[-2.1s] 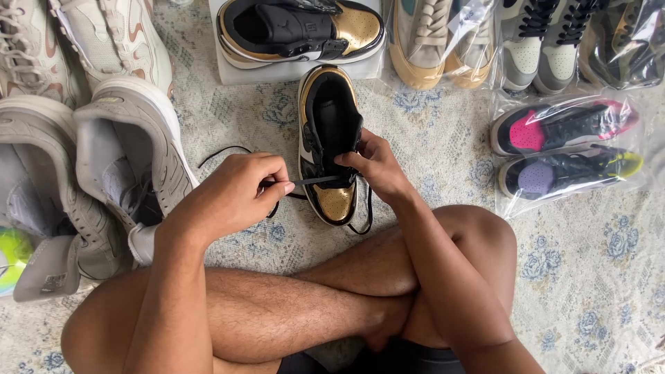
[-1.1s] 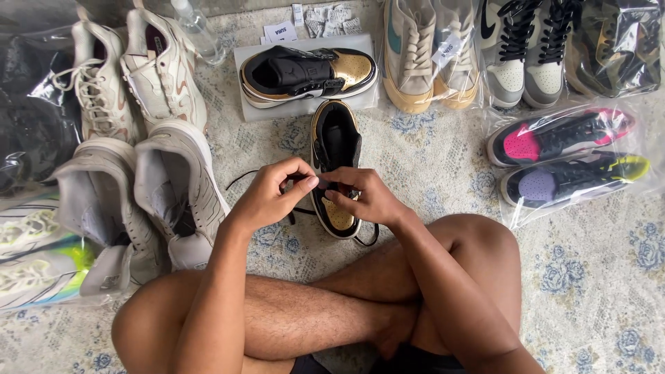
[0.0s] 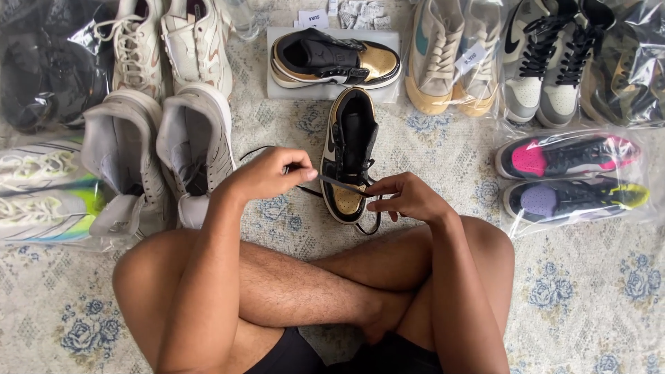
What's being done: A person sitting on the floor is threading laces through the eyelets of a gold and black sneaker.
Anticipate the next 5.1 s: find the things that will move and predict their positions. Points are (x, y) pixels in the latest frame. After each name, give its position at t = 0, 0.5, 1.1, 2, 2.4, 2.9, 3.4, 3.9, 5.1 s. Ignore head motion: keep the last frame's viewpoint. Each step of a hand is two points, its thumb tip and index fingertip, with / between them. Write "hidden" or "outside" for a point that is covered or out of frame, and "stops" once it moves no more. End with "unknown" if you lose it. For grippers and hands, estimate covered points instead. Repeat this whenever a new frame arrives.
black shoelace: (341, 184) (322, 157) (314, 151) (340, 187) (353, 191) (346, 177) (337, 181) (335, 181) (340, 158)
left hand: (310, 171)/(307, 181) (272, 114)/(273, 131) (236, 92)/(241, 105) (343, 168)/(346, 171) (340, 162)/(360, 142) (331, 147)/(340, 143) (319, 141)/(329, 132) (323, 143)/(335, 137) (331, 155)/(332, 152)
right hand: (372, 209)/(369, 197) (379, 211)/(382, 200) (388, 216)/(389, 205) (351, 176)/(343, 170) (356, 173)/(353, 178) (355, 204)/(351, 205) (354, 231)/(348, 228) (350, 228)/(344, 228) (355, 168)/(353, 151)

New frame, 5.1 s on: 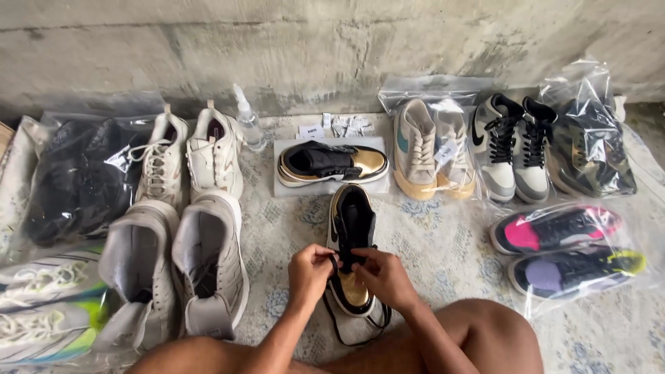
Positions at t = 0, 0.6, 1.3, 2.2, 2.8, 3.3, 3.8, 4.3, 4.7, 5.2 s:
black shoelace: (343, 262) (336, 262) (337, 262) (342, 262) (341, 263) (345, 264) (361, 263) (371, 260) (372, 285) (341, 321)
left hand: (334, 260)/(335, 256) (330, 257)/(329, 256) (332, 260)/(331, 258) (339, 254)/(334, 256) (332, 254)/(328, 256) (334, 254)/(330, 255) (335, 255)/(330, 256) (335, 257)/(329, 257) (332, 278)/(320, 275) (316, 292)/(308, 289)
right hand: (357, 271)/(354, 254) (350, 275)/(344, 253) (351, 268)/(343, 254) (348, 265)/(343, 259) (347, 265)/(345, 259) (355, 264)/(354, 259) (379, 264)/(378, 258) (408, 261)/(407, 259) (376, 298)/(383, 287) (368, 300)/(374, 303)

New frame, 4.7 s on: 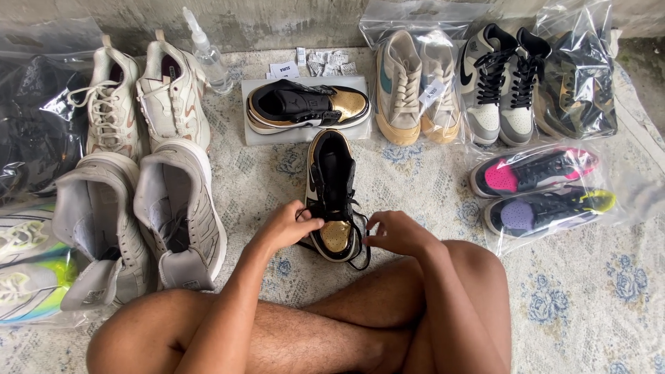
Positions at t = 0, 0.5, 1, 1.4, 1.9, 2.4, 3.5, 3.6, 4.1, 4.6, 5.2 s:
black shoelace: (359, 229) (328, 266) (333, 229) (343, 211) (339, 212) (327, 218) (318, 209) (319, 211) (312, 218) (323, 219) (342, 213)
left hand: (316, 224)/(305, 222) (301, 239)/(293, 237) (337, 221)/(330, 218) (327, 221)/(327, 206) (328, 212)/(332, 216) (311, 211)/(309, 227) (281, 172)/(283, 194) (286, 174)/(284, 197) (306, 192)/(297, 212) (318, 204)/(309, 217) (312, 208)/(305, 211)
right hand: (362, 241)/(369, 230) (354, 244)/(361, 246) (324, 247)/(324, 244) (363, 210)/(360, 206) (344, 221)/(336, 206) (341, 232)/(339, 222) (352, 239)/(351, 234) (350, 244)/(345, 233) (325, 230)/(319, 225) (330, 225)/(327, 225) (364, 217)/(368, 221)

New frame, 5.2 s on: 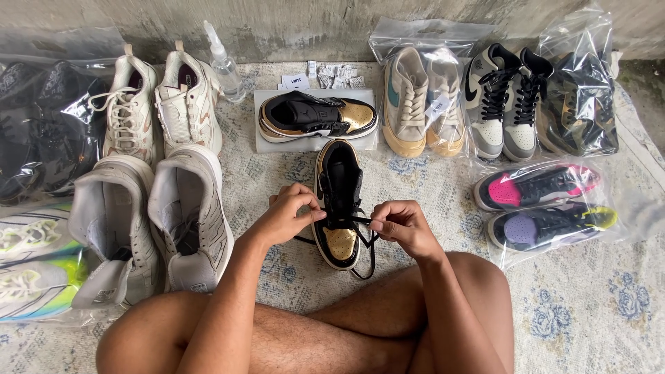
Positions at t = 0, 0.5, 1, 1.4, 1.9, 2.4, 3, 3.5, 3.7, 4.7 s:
black shoelace: (351, 220) (351, 228) (333, 218) (337, 217) (340, 214) (350, 218) (359, 216) (339, 272) (338, 278) (327, 228)
left hand: (322, 215)/(315, 217) (315, 218)/(316, 216) (313, 223)/(319, 220) (327, 211)/(319, 218) (332, 204)/(318, 216) (329, 206)/(319, 216) (326, 215)/(315, 219) (314, 264)/(309, 259) (317, 262)/(313, 261) (294, 207)/(294, 203)
right hand: (373, 224)/(377, 229) (363, 251)/(367, 254) (348, 217)/(343, 210) (348, 216)/(348, 211) (351, 217)/(351, 212) (368, 215)/(368, 211) (377, 230)/(387, 212) (362, 255)/(372, 258) (363, 254)/(368, 263) (365, 241)/(370, 260)

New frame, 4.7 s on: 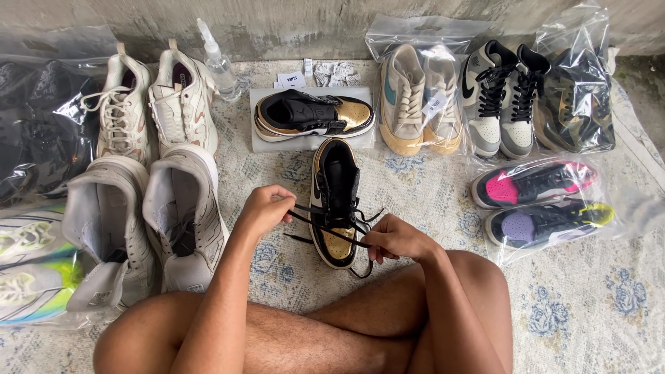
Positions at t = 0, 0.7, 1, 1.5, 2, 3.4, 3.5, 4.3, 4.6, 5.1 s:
black shoelace: (327, 228) (310, 215) (306, 194) (308, 197) (305, 210) (315, 218) (331, 219) (345, 215) (358, 212) (359, 211)
left hand: (294, 207)/(294, 203) (283, 175)/(279, 168) (267, 171)/(261, 154) (267, 173)/(258, 157) (270, 181)/(260, 174) (314, 191)/(297, 189) (329, 199)/(305, 193) stops
right hand: (365, 240)/(370, 260) (350, 229)/(355, 256) (358, 226)/(355, 212) (344, 225)/(338, 213) (346, 218)/(342, 210) (344, 214)/(343, 212) (345, 214)/(345, 213) (359, 211)/(358, 207) (373, 210)/(373, 206) (360, 216)/(361, 203)

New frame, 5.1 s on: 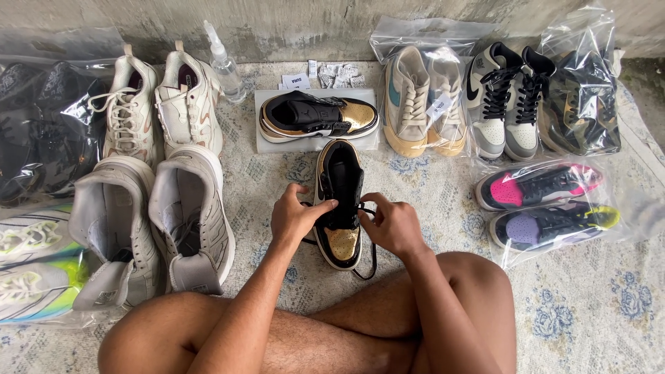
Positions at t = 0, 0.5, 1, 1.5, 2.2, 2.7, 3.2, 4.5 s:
black shoelace: (359, 211) (336, 216) (308, 205) (308, 206) (310, 207) (313, 209) (336, 214) (322, 213)
left hand: (334, 202)/(305, 193) (332, 205)/(314, 215) (283, 173)/(282, 180) (285, 176)/(282, 181) (287, 176)/(283, 181) (298, 182)/(288, 189) (311, 189)/(299, 192) (306, 201)/(298, 189)
right hand: (361, 216)/(362, 203) (346, 216)/(346, 209) (346, 210)/(349, 209) (345, 214)/(350, 213) (349, 210)/(353, 208) (357, 200)/(362, 201) (380, 186)/(378, 187) (343, 213)/(343, 211)

